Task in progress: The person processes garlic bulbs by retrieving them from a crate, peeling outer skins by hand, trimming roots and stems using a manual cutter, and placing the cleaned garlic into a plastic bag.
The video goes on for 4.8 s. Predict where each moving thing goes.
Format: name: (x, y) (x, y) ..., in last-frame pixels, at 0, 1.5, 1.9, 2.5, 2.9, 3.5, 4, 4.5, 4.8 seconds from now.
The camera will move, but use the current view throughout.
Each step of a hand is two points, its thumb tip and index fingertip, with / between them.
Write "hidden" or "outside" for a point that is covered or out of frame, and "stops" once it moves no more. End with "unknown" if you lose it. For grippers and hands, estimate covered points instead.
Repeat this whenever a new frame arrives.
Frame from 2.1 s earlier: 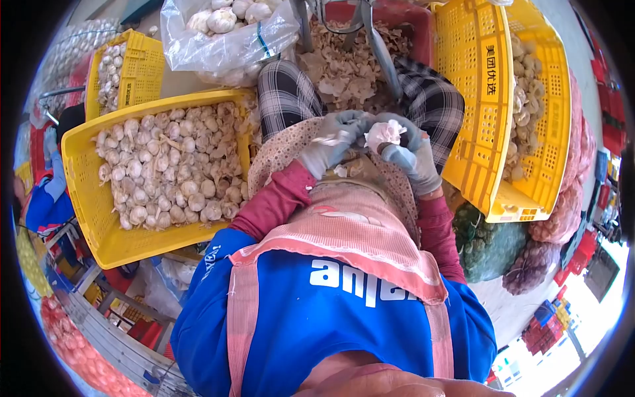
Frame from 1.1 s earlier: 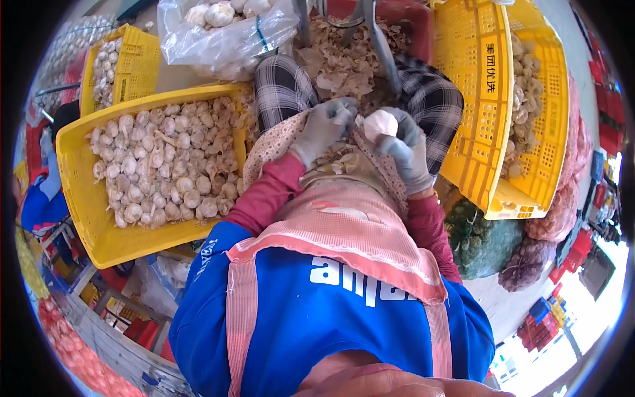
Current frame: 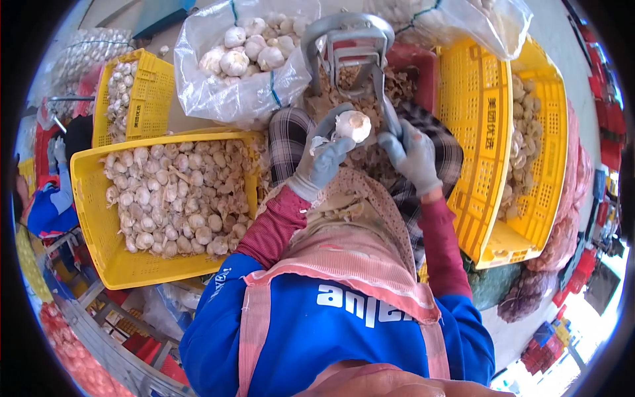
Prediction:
white garlic bulb: (353, 126) (271, 75) hidden hidden hidden hidden hidden hidden hidden
white garlic bulb: hidden hidden hidden (220, 161) (301, 177) (347, 145) (348, 119) (373, 154) (389, 174)
left hand: (348, 140)/(351, 107) (274, 119)/(297, 93) (196, 163)/(200, 161) (225, 164)/(216, 154) (302, 189)/(305, 169) (343, 146)/(347, 134) (351, 120)/(350, 111) (364, 154)/(366, 152) (339, 133)/(352, 134)
right hand: (385, 136)/(395, 127) (370, 152)/(366, 151) (364, 163)/(360, 163) (349, 170)/(347, 165) (312, 182)/(306, 159) (389, 133)/(395, 117) (387, 134)/(395, 112) (379, 165)/(371, 148) (390, 177)/(395, 152)

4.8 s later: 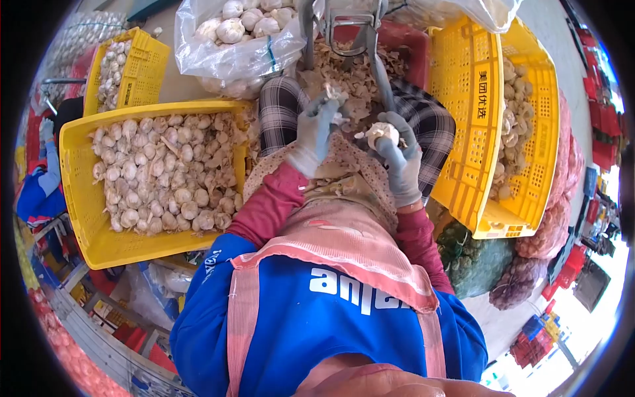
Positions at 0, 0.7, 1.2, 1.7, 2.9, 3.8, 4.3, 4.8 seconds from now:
white garlic bulb: (382, 136) (349, 97) (347, 74) (346, 75) (374, 137) (361, 133) (343, 114) (318, 80)
metal cutter lever: (381, 75) (381, 75) (389, 75) (373, 62) (380, 78) (380, 78) (380, 76) (378, 70)
left hand: (332, 94)/(344, 98) (333, 104)/(345, 78) (319, 71)/(350, 70) (318, 70)/(354, 72) (357, 125)/(362, 122) (354, 119)/(356, 109) (338, 117)/(349, 95) (278, 61)/(328, 70)
right hand: (383, 137)/(388, 115) (393, 103)/(410, 83) (405, 110)/(396, 101) (371, 93)/(373, 74) (396, 122)/(366, 140) (353, 150)/(363, 120) (389, 119)/(391, 102) (375, 94)/(385, 78)

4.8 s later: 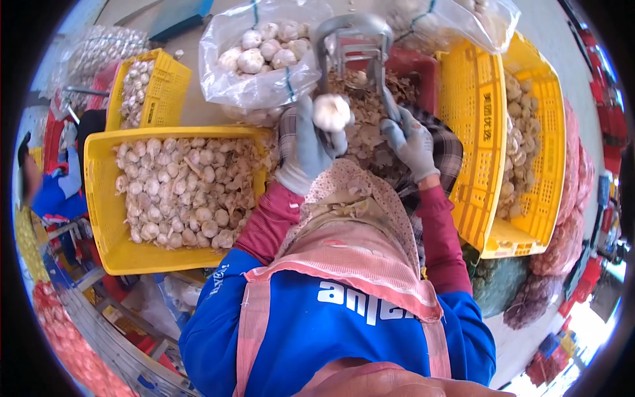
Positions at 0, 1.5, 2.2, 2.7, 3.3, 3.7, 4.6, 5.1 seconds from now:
pinkish garlic bulb: hidden hidden (383, 158) (370, 157) (358, 115) (362, 103) (357, 149) (348, 159)
left hand: (296, 94)/(341, 102) (226, 164)/(219, 158) (371, 141)/(380, 161) (372, 171)/(371, 140) (354, 126)/(353, 99) (359, 108)/(360, 95) (345, 173)/(350, 137) (335, 181)/(339, 156)
right hand: (386, 123)/(395, 106) (389, 124)/(391, 108) (377, 163)/(387, 136) (388, 143)/(379, 139) (395, 127)/(395, 128) (406, 137)/(405, 133) (378, 147)/(369, 138) (362, 147)/(354, 143)

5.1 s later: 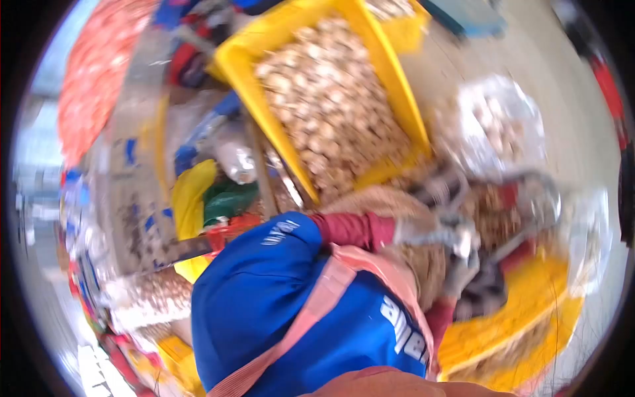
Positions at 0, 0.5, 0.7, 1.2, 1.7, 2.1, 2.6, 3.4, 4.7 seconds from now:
pinkish garlic bulb: (463, 240) (480, 236) (494, 228) (502, 227) (513, 170) hidden hidden hidden hidden
clear plastic bag of garlic: (493, 127) (493, 127) (493, 127) (493, 127) (493, 127) (492, 141) (464, 126) (483, 136) (489, 119)
left hand: (464, 245)/(474, 236) (472, 238)/(488, 221) (491, 223)/(500, 216) (500, 214)/(506, 220) (512, 172)/(515, 155) (531, 119)/(544, 95) (483, 82)/(480, 79) (395, 53)/(397, 52) (469, 254)/(468, 253)
right hand: (468, 243)/(465, 234) (500, 266)/(509, 263) (499, 259)/(492, 255) (503, 268)/(494, 263) (495, 263)/(512, 259) (478, 214)/(479, 208) (471, 151)/(457, 161) (494, 202)/(469, 193) (476, 274)/(459, 260)

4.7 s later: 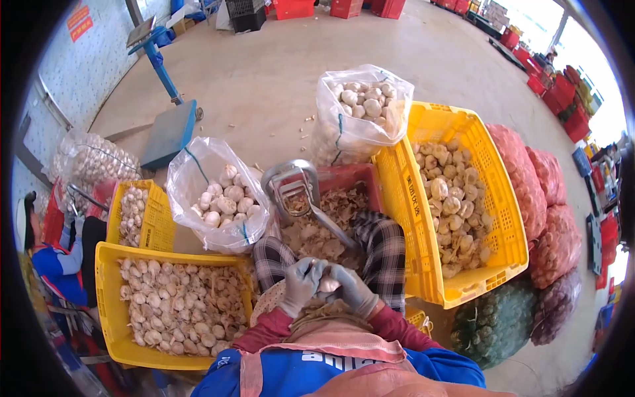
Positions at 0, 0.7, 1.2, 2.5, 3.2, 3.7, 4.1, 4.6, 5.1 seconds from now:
pinkish garlic bulb: (328, 284) (287, 249) (298, 234) (326, 279) (324, 269) (303, 236) (301, 224) (308, 244) (333, 261)
left hand: (321, 264)/(322, 264) (282, 254)/(290, 244) (281, 231)/(312, 228) (333, 294)/(327, 272) (326, 277)/(324, 255) (303, 245)/(305, 225) (299, 228)/(309, 215) (309, 250)/(311, 236) (319, 267)/(319, 261)
right hand: (335, 266)/(320, 277) (342, 233)/(346, 214) (341, 231)/(332, 237) (332, 269)/(335, 281) (336, 252)/(329, 263) (334, 237)/(336, 230) (340, 235)/(334, 240) (339, 242)/(337, 230) (348, 244)/(327, 258)

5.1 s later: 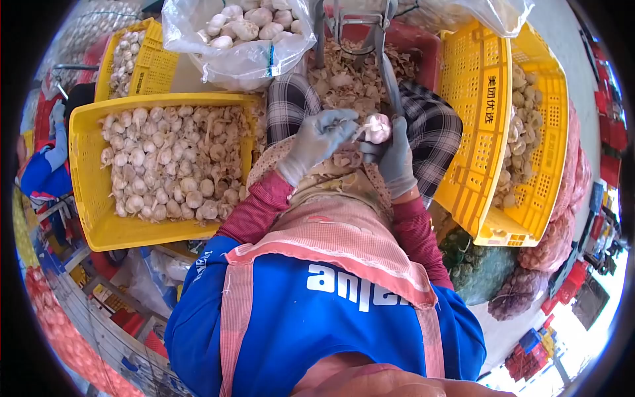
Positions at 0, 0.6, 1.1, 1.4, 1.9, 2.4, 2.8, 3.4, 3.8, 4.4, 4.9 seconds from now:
pinkish garlic bulb: (376, 128) (348, 67) hidden hidden hidden hidden hidden hidden hidden hidden hidden
long-stemmed garlic bulb: hidden hidden hidden hidden (276, 136) (346, 96) (349, 81) (376, 133) (382, 139) (350, 100) (361, 103)
metal cutter lever: (390, 79) (390, 79) (390, 79) (390, 79) (387, 58) (415, 77) (396, 63) (386, 77) stops
left hand: (357, 130)/(357, 122) (353, 164)/(349, 125) (191, 136)/(189, 138) (209, 136)/(207, 139) (250, 126)/(270, 121) (355, 99)/(351, 87) (354, 75)/(361, 73) (375, 116)/(383, 131) (365, 142)/(393, 120) (350, 113)/(361, 93) (363, 107)/(366, 99)
right hand: (404, 115)/(369, 122) (394, 48)/(341, 53) (334, 122)/(328, 121) (336, 133)/(332, 127) (385, 108)/(378, 89) (440, 90)/(414, 96) (383, 88)/(385, 75) (376, 138)/(389, 111) (405, 129)/(374, 137) (428, 100)/(426, 87) (390, 117)/(393, 100)

